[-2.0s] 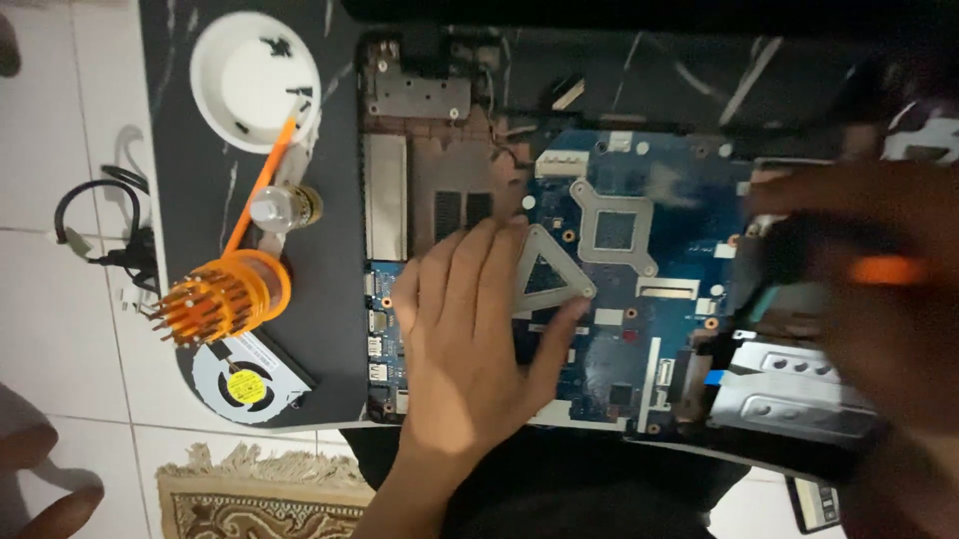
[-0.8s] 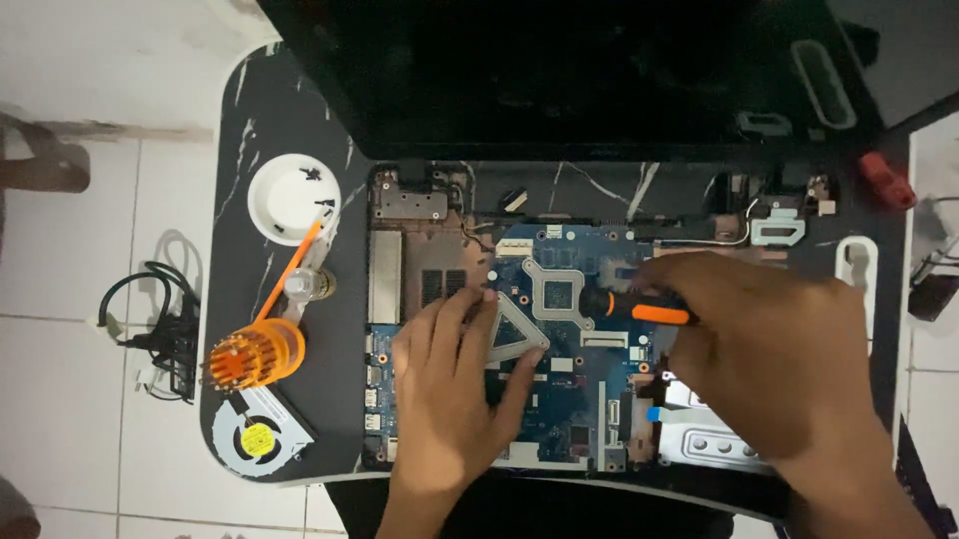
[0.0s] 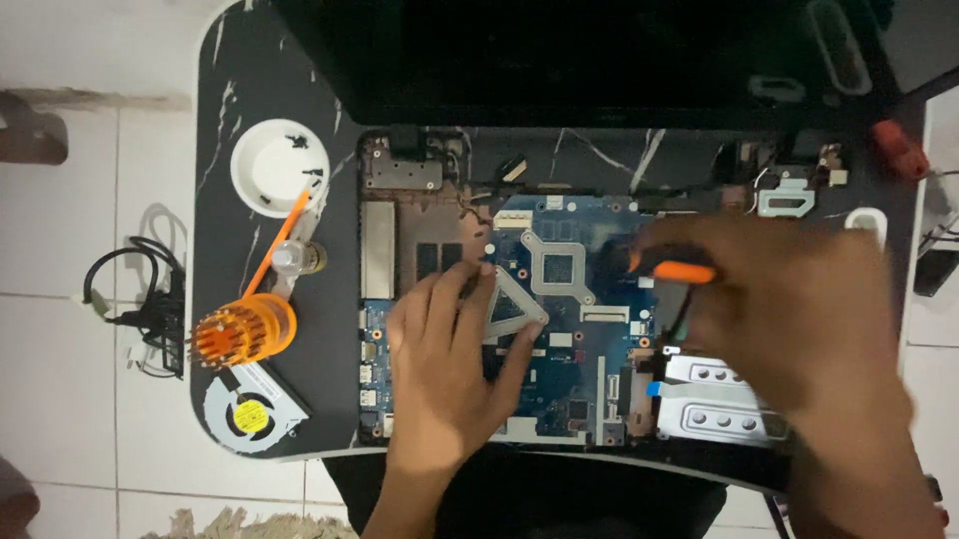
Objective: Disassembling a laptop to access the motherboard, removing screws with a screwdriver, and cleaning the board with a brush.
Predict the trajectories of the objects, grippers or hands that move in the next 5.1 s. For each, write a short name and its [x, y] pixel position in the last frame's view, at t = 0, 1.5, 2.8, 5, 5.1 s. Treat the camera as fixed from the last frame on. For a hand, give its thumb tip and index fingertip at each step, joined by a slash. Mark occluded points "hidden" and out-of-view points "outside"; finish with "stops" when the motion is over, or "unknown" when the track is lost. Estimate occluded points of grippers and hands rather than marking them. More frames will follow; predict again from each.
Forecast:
black and orange screwdriver: [682, 268] [833, 262] [816, 276] [608, 352] [547, 419]
left hand: [533, 330]/[493, 273] [541, 327]/[493, 270] [475, 397]/[414, 326] [344, 452]/[316, 430] [345, 452]/[317, 434]
right hand: [675, 304]/[660, 234] [798, 290]/[763, 213] [756, 321]/[753, 227] [601, 324]/[569, 312] [486, 436]/[468, 416]

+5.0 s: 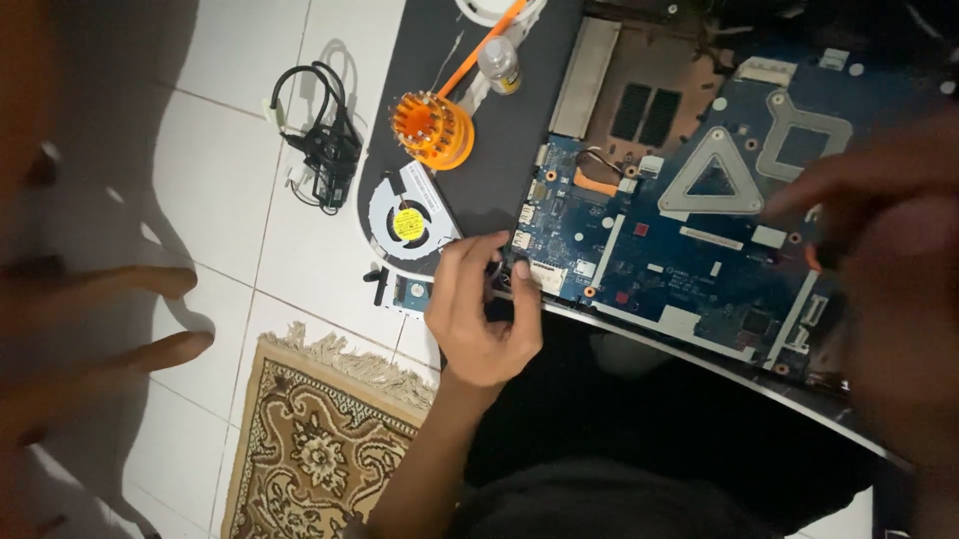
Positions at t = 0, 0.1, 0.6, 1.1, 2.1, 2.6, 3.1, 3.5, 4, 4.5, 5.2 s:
black and orange screwdriver: [833, 258] [806, 261] [662, 349] [651, 361] [640, 362] [629, 367] [625, 372] [632, 362] [682, 377] [666, 365] [640, 364]
left hand: [521, 267]/[505, 235] [521, 268]/[504, 240] [518, 284]/[506, 253] [520, 286]/[509, 260] [517, 287]/[507, 260] [517, 291]/[509, 262] [516, 292]/[506, 264] [516, 292]/[506, 262] [517, 286]/[513, 263] stops
right hand: [847, 218]/[791, 209] [712, 266]/[689, 248] [607, 332]/[608, 305] [598, 348]/[616, 333] [589, 339]/[602, 330] [584, 340]/[591, 340] [583, 341]/[594, 337] [586, 333]/[596, 338] [630, 353]/[659, 342] [610, 357]/[636, 330] [593, 345]/[614, 343]

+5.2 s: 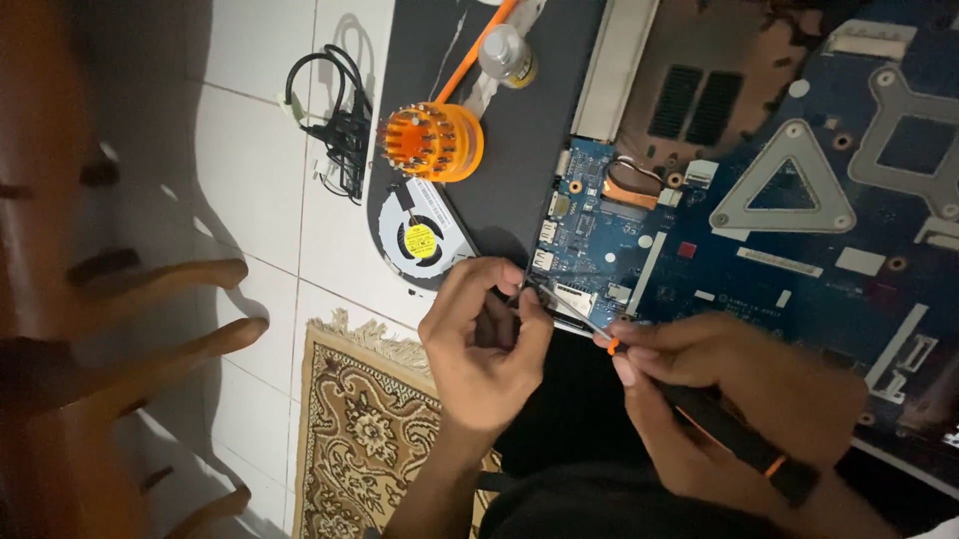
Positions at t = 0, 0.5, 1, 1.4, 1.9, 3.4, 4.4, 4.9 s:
black and orange screwdriver: [682, 395] [685, 388] [685, 388] [686, 391] [675, 402] [696, 430] [648, 436] [713, 456]
left hand: [535, 301]/[526, 282] [537, 297]/[528, 284] [535, 303]/[525, 284] [533, 300]/[523, 281] [533, 302]/[525, 284] [527, 300]/[525, 290] [525, 298]/[519, 279] [544, 319]/[526, 278]
right hand: [624, 369]/[649, 369] [633, 364]/[642, 366] [635, 368]/[642, 352] [648, 389]/[644, 366] [624, 389]/[626, 368] [629, 396]/[655, 386] [612, 401]/[620, 407] [683, 440]/[655, 403]

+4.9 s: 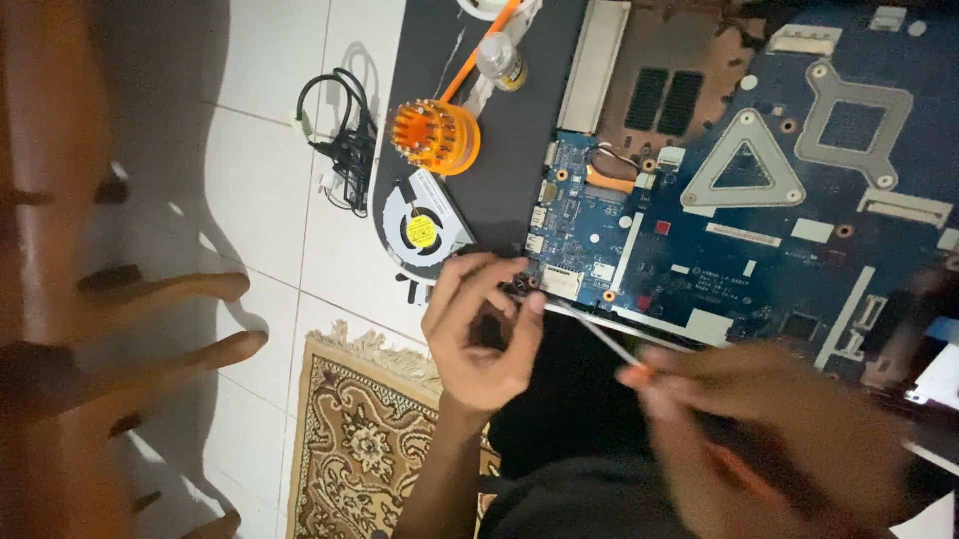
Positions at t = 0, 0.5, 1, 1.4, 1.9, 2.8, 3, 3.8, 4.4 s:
black and orange screwdriver: [704, 434] [868, 450] [889, 450] [753, 216] [728, 180] [724, 186] [729, 190] outside outside
left hand: [540, 299]/[522, 259] [580, 310]/[539, 260] [577, 312]/[540, 268] [587, 306]/[510, 250] [577, 301]/[513, 250] [585, 304]/[513, 250] [588, 305]/[519, 249] [602, 314]/[565, 267] [657, 319]/[683, 177]
right hand: [676, 419]/[649, 388] [814, 429]/[802, 347] [827, 421]/[871, 344] [723, 231]/[734, 120] [713, 187]/[731, 101] [778, 195]/[776, 193] [771, 196]/[768, 179] [945, 207]/[948, 183] outside

